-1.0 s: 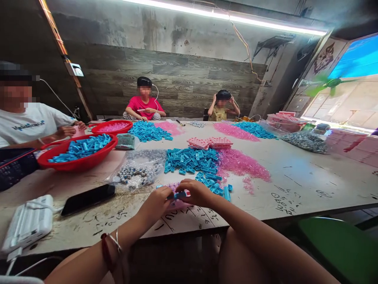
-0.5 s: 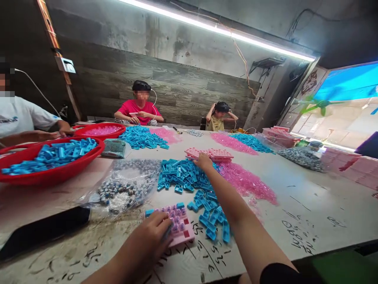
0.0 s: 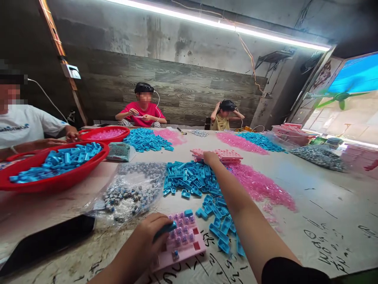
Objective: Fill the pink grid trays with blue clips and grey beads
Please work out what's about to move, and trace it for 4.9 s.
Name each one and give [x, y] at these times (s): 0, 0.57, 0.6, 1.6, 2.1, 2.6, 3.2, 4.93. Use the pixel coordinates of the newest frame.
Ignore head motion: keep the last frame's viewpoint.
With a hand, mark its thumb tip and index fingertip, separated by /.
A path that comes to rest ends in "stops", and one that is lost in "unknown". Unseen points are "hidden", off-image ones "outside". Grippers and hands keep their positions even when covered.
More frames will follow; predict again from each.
pink grid tray with fitted keys: [180, 240] [174, 271] stops
empty pink grid tray: [202, 154] [212, 144] [213, 144] [154, 237] [147, 267] [157, 261] [176, 219] [193, 229]
long blue clip: [165, 230] [151, 216] [146, 214] [133, 237] [122, 258] stops
left hand: [168, 232]/[175, 225] [152, 218]/[159, 210] [147, 217]/[154, 207] [144, 221]/[149, 195] [137, 223]/[143, 197] [150, 233]/[152, 204] [148, 209]/[152, 209] [160, 233]/[172, 252]
right hand: [203, 159]/[204, 155] [216, 151]/[218, 146] [216, 151]/[218, 147] [189, 237]/[173, 229] [193, 270]/[190, 245] [173, 247]/[178, 213] [176, 223]/[176, 207] [203, 215]/[196, 196]

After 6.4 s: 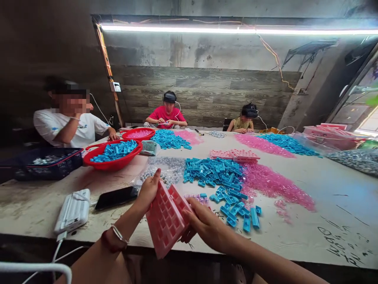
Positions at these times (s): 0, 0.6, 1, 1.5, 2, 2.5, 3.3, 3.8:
empty pink grid tray: [182, 210] [170, 204] [221, 155] stops
empty pink grid tray: [163, 221] [165, 210] [219, 159] stops
long blue clip: [164, 202] [164, 202] [164, 202] [164, 202] [164, 202] [183, 206] [197, 217] [196, 216]
right hand: [182, 210]/[182, 217] [169, 238]/[172, 204] [227, 155]/[228, 157] [221, 154]/[220, 152] [214, 166]/[213, 164] [199, 213]/[188, 202] [207, 218]/[204, 218] [203, 216]/[205, 224]

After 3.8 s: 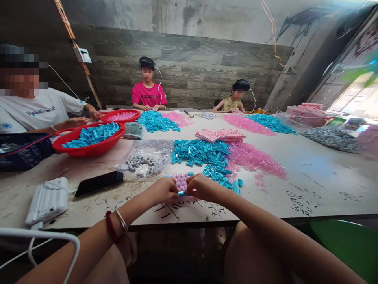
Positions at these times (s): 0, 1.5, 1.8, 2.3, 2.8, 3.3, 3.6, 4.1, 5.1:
pink grid tray with fitted keys: [181, 184] [176, 187] [174, 187] [174, 188] [174, 187] [175, 189] [176, 192] [176, 188] [176, 187]
long blue clip: [181, 192] [175, 180] [175, 179] [174, 181] [175, 184] [176, 184] [176, 183] [171, 174] [173, 173]
left hand: [176, 196]/[175, 202] [171, 183]/[169, 186] [169, 182]/[169, 184] [169, 184]/[169, 186] [169, 186]/[167, 189] [171, 187]/[169, 189] [173, 187]/[170, 188] [165, 177]/[164, 178] [166, 175]/[167, 178]
right hand: [189, 191]/[191, 199] [184, 189]/[182, 185] [180, 197]/[180, 196] [181, 196]/[178, 196] [181, 193]/[176, 193] [182, 196]/[177, 198] [182, 199]/[182, 199] [183, 196]/[187, 183] [181, 197]/[186, 183]

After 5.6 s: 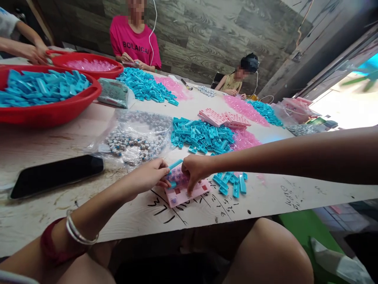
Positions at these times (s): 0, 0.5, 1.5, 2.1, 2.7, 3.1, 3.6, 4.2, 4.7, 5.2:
pink grid tray with fitted keys: [185, 185] [184, 183] [181, 179] [182, 179] [181, 177] [179, 175] [178, 176] [179, 176] [180, 176] [185, 181]
long blue clip: [175, 164] [171, 162] [182, 191] [182, 191] [181, 193] [183, 189] [181, 188] [182, 188] stops
left hand: [173, 169]/[171, 171] [165, 169]/[166, 172] [184, 200]/[181, 200] [180, 201]/[177, 206] [184, 203]/[179, 205] [185, 202]/[181, 204] [182, 197]/[179, 202] [183, 199]/[181, 202] [181, 198]/[180, 202] [178, 203]/[175, 207]
right hand: [189, 197]/[193, 182] [187, 199]/[192, 182] [201, 203]/[196, 203] [195, 200]/[195, 205] [193, 202]/[190, 202] [194, 199]/[190, 196] [194, 198]/[194, 201] [197, 195]/[197, 202] [195, 195]/[199, 202] [214, 176]/[209, 173]

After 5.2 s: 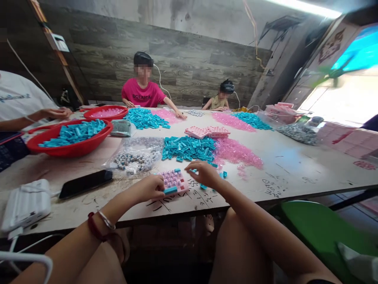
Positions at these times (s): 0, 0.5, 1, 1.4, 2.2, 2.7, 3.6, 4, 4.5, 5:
pink grid tray with fitted keys: [173, 184] [168, 189] [168, 189] [166, 189] [166, 189] [166, 189] [168, 190] [166, 190] stops
long blue clip: [171, 190] [166, 194] [165, 195] [163, 196] [163, 196] [163, 196] hidden hidden hidden hidden
short blue clip: hidden hidden hidden hidden hidden [203, 162] [189, 185] [192, 189] stops
left hand: [163, 195]/[160, 198] [157, 198]/[157, 200] [158, 197]/[159, 197] [133, 163]/[137, 163] [137, 167]/[143, 166] [154, 170]/[157, 168] [182, 186]/[185, 186] [181, 186]/[184, 187] [179, 185]/[182, 186] [176, 186]/[181, 187]
right hand: [190, 174]/[186, 173] [212, 164]/[207, 161] [207, 164]/[202, 162] [208, 165]/[202, 162] [205, 157]/[199, 153] [199, 165]/[199, 162] [193, 187]/[184, 185] [194, 192]/[186, 188] [197, 193]/[189, 189] [196, 192]/[189, 189]

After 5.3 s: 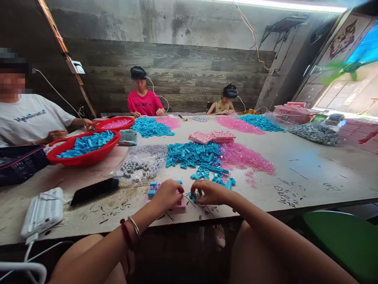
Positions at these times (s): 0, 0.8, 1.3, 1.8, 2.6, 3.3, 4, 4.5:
short blue clip: [193, 196] [192, 196] [193, 194] [180, 191] [178, 192] [180, 193] [174, 191] [173, 191]
left hand: [179, 194]/[184, 194] [180, 196]/[182, 196] [179, 196]/[182, 197] [171, 193]/[176, 188] [180, 195]/[179, 195] [181, 198]/[181, 195] [176, 195]/[177, 191] [176, 195]/[175, 193]
right hand: [200, 200]/[192, 196] [199, 198]/[191, 196] [199, 196]/[192, 192] [186, 196]/[181, 190] [182, 199]/[182, 201] [183, 199]/[184, 200] [179, 197]/[179, 202] [178, 197]/[178, 200]

